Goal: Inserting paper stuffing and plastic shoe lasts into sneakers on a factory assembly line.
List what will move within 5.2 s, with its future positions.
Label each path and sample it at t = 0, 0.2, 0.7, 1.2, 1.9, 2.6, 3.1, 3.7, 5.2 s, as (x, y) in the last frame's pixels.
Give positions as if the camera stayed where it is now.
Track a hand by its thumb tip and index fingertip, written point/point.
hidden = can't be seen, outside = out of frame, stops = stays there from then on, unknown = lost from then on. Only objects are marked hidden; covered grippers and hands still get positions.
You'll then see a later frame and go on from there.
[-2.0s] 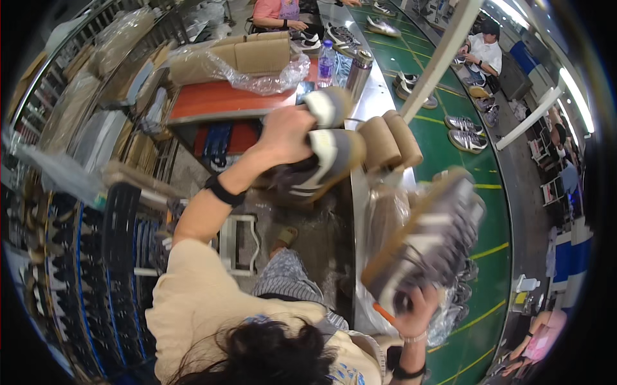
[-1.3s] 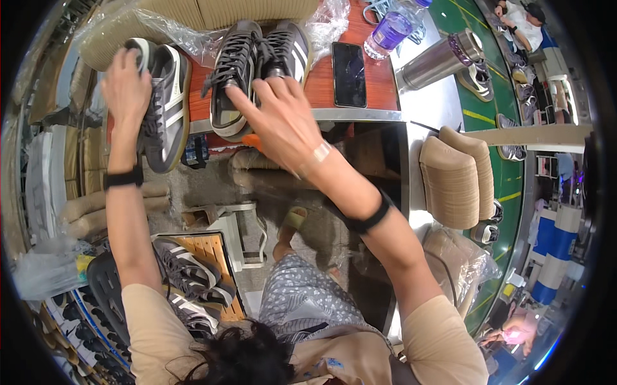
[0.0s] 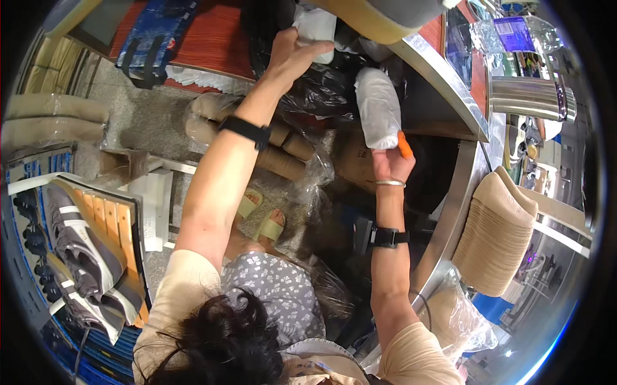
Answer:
stack of white paper stuffing: (315, 31) (312, 78) (294, 144) (267, 164) (262, 164) (274, 160) (268, 158) (283, 159) (286, 158)
small stack of white paper stuffing: (378, 108) (380, 140) (332, 176) hidden hidden hidden hidden hidden hidden
bundle of white paper stuffing: hidden hidden hidden (376, 20) (376, 20) (353, 49) (369, 47) (335, 57) (331, 59)
left hand: (334, 53)/(325, 43) (320, 88)/(321, 78) (295, 140)/(302, 130) (279, 165)/(270, 152) (283, 169)/(268, 157) (292, 167)/(278, 150) (288, 163)/(272, 148) (304, 164)/(288, 152) (305, 164)/(292, 152)
right hand: (401, 134)/(395, 119) (407, 182)/(407, 150) (384, 203)/(362, 165) (360, 103)/(359, 90) (382, 53)/(398, 19) (394, 74)/(402, 57) (410, 67)/(403, 58) (352, 85)/(366, 66) (398, 58)/(417, 52)

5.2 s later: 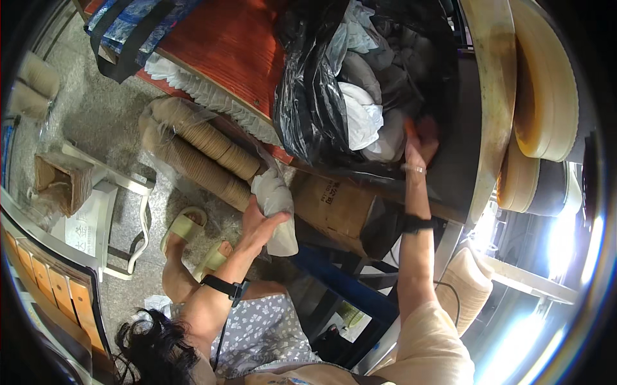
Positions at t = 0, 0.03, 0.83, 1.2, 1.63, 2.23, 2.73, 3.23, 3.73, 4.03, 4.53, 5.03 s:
stack of white paper stuffing: (275, 210) (275, 210) (280, 214) (278, 208) (447, 367) outside outside outside stops
thick stack of white paper stuffing: hidden hidden (418, 84) (392, 148) (446, 377) outside outside outside outside stops
grey striped sneaker: hidden hidden hidden hidden hidden (364, 371) (364, 371) (364, 371) (364, 371) (364, 371) (364, 371) (377, 363)
grey striped sneaker: hidden hidden hidden hidden hidden (350, 382) (350, 382) (350, 382) (350, 382) (350, 382) (350, 382) (367, 374)
grey striped sneaker: hidden hidden hidden hidden hidden outside outside outside outside outside outside (350, 379)
left hand: (288, 214)/(269, 194) (288, 214)/(269, 194) (293, 217)/(269, 196) (290, 216)/(271, 189) outside/(448, 347) outside outside outside outside outside outside (356, 382)/(361, 379)
right hand: (400, 120)/(414, 116) (403, 111)/(414, 109) (439, 107)/(443, 90) (443, 153)/(431, 129) (476, 356)/(478, 337) outside outside outside outside outside outside (345, 384)/outside

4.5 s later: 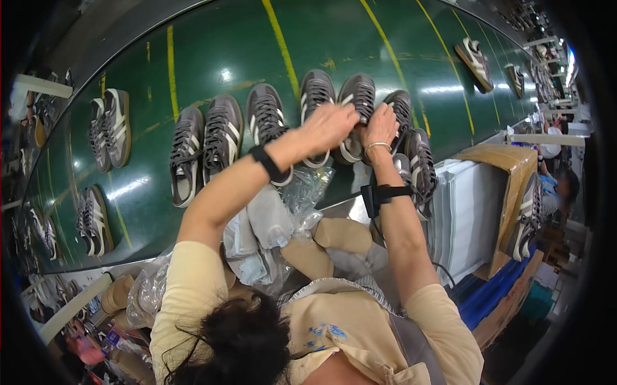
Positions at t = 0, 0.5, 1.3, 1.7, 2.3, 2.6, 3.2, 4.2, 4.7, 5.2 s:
white paper shoe insert: hidden hidden (313, 186) (258, 142) (256, 138) (255, 137) (252, 133) hidden hidden hidden
white paper shoe insert: hidden hidden hidden hidden hidden hidden (246, 218) (240, 153) (365, 112) hidden
grey striped sneaker: (268, 127) (235, 114) (230, 123) (231, 121) (233, 125) (232, 125) (232, 118) (247, 109) stops
grey striped sneaker: (317, 106) (276, 98) (272, 79) stops
grey striped sneaker: (356, 114) (310, 96) (307, 75) stops
grey striped sneaker: (397, 116) (345, 77) (318, 82) (318, 82) (318, 82) (318, 82) (318, 82) (318, 82) (348, 69) (350, 80)
left hand: (349, 130)/(348, 122) (284, 153)/(276, 141) (233, 128)/(229, 116) (235, 120)/(234, 115) (238, 113)/(235, 109) (239, 111)/(231, 109) (252, 201)/(248, 191) (238, 177)/(236, 153) (345, 74)/(355, 66) (366, 71)/(360, 66)
right hand: (363, 129)/(380, 114) (324, 110)/(333, 102) (316, 210)/(323, 185) (268, 147)/(280, 138) (241, 125)/(251, 119) (251, 129)/(259, 114) (242, 134)/(250, 113) (242, 189)/(254, 150) (372, 123)/(382, 104) (362, 88)/(379, 73)

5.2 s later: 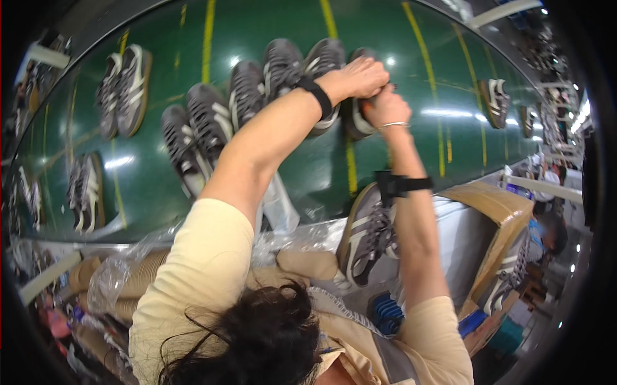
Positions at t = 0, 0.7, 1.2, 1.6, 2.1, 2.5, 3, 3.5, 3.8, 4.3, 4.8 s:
white paper shoe insert: hidden (260, 203) (228, 198) (243, 182) (204, 166) (222, 161) hidden hidden hidden hidden hidden
white paper shoe insert: hidden hidden hidden hidden hidden hidden hidden (217, 250) (283, 210) (333, 114) hidden
grey striped sneaker: (184, 151) (184, 151) (184, 151) (204, 146) (207, 149) (220, 139) (212, 151) (215, 134) stops
grey striped sneaker: (282, 72) (282, 72) (282, 72) (282, 72) (282, 72) (282, 72) (282, 72) (282, 72) (282, 72) (315, 73) (310, 78)
grey striped sneaker: (362, 94) (371, 90) (390, 88) stops
left hand: (380, 89)/(375, 83) (263, 215)/(239, 194) (222, 187)/(218, 177) (203, 154)/(200, 122) (208, 142)/(204, 129) (214, 145)/(206, 130) (171, 154)/(164, 134) (180, 224)/(185, 181) (270, 168)/(273, 153) (322, 82)/(328, 64) (329, 75)/(327, 66)
right hand: (372, 106)/(392, 93) (381, 89)/(394, 76) (235, 229)/(250, 190) (252, 192)/(257, 185) (202, 172)/(208, 150) (223, 170)/(226, 155) (205, 191)/(214, 187) (274, 272)/(257, 263) (290, 242)/(324, 215) (342, 128)/(368, 114) (326, 89)/(344, 81)

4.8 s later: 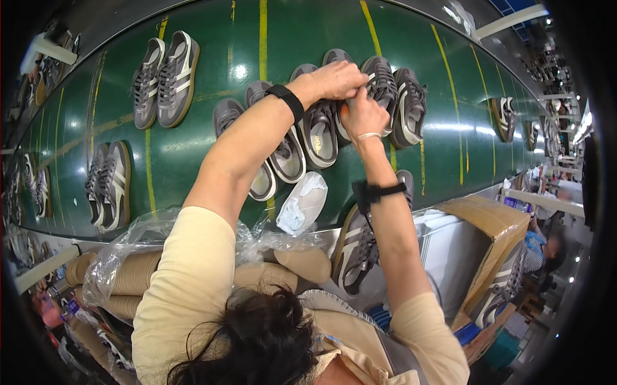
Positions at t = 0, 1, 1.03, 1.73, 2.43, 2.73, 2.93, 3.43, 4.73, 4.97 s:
white paper shoe insert: (302, 204) (338, 204) (338, 211) (351, 286) hidden hidden hidden hidden hidden hidden
white paper shoe insert: hidden hidden hidden hidden hidden hidden hidden (186, 281) (375, 195) (370, 191)
grey striped sneaker: (277, 135) (277, 135) (277, 135) (277, 135) (277, 135) (277, 135) (277, 135) (277, 135) (316, 125) (314, 123)
grey striped sneaker: (339, 94) (374, 100) stops
grey striped sneaker: (365, 242) (365, 242) (365, 242) (350, 233) (352, 250) (350, 258) (336, 264) stops
left hand: (355, 92)/(353, 83) (327, 228)/(329, 218) (331, 236)/(333, 224) (353, 253)/(369, 245) (359, 257)/(376, 243) (355, 278)/(368, 267) (268, 300)/(266, 295) (207, 294)/(202, 288) (316, 141)/(317, 126) (329, 124)/(323, 118)
right hand: (351, 105)/(368, 99) (341, 234)/(367, 200) (334, 247)/(361, 213) (361, 308)/(372, 297) (347, 272)/(360, 266) (359, 262)/(370, 262) (331, 312)/(338, 316) (302, 296)/(304, 298) (379, 217)/(392, 194) (376, 213)/(387, 189)

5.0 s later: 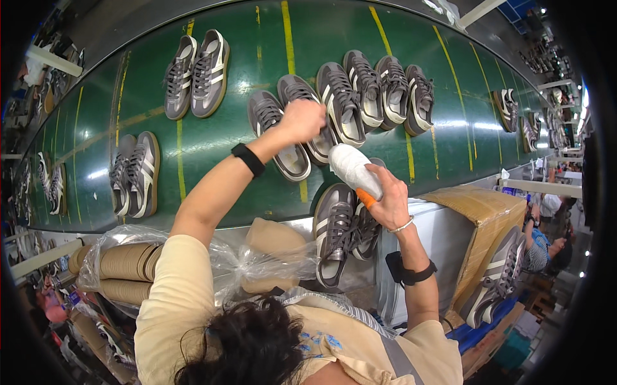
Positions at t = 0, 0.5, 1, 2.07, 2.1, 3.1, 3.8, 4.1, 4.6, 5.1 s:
white paper shoe insert: (355, 170) (334, 142) (325, 133) hidden hidden hidden hidden hidden hidden hidden
grey striped sneaker: (307, 117) (305, 118) (307, 118) (322, 129) (322, 129) hidden hidden hidden hidden hidden
grey striped sneaker: (334, 234) (334, 234) (334, 234) (334, 234) (334, 234) (129, 131) (103, 122) stops
grey striped sneaker: (366, 226) (366, 226) (366, 226) (366, 226) (366, 226) (174, 65) (166, 78) stops
pair of grey striped sneakers: (134, 174) (134, 174) (134, 174) (134, 174) (134, 174) (145, 173) (139, 178) (99, 197) (70, 189) (65, 193)
pair of grey striped sneakers: (196, 74) (196, 74) (196, 74) (196, 74) (196, 74) hidden (234, 71) (237, 87) (112, 165) (77, 156)
left hand: (319, 118)/(315, 113) (316, 125)/(313, 107) (318, 118)/(314, 103) (222, 185)/(221, 175) (211, 172)/(209, 163) (145, 204)/(136, 196) (131, 201)/(124, 202) (91, 217)/(88, 220) (72, 184)/(67, 183) (94, 144)/(86, 135)
right hand: (362, 189)/(369, 168) (340, 150)/(351, 136) (327, 135)/(334, 126) (359, 192)/(378, 171) (352, 220)/(374, 196) (163, 109)/(158, 84) (232, 41)/(226, 41) (269, 63)/(263, 59) (118, 167)/(121, 163) (177, 104)/(173, 101)

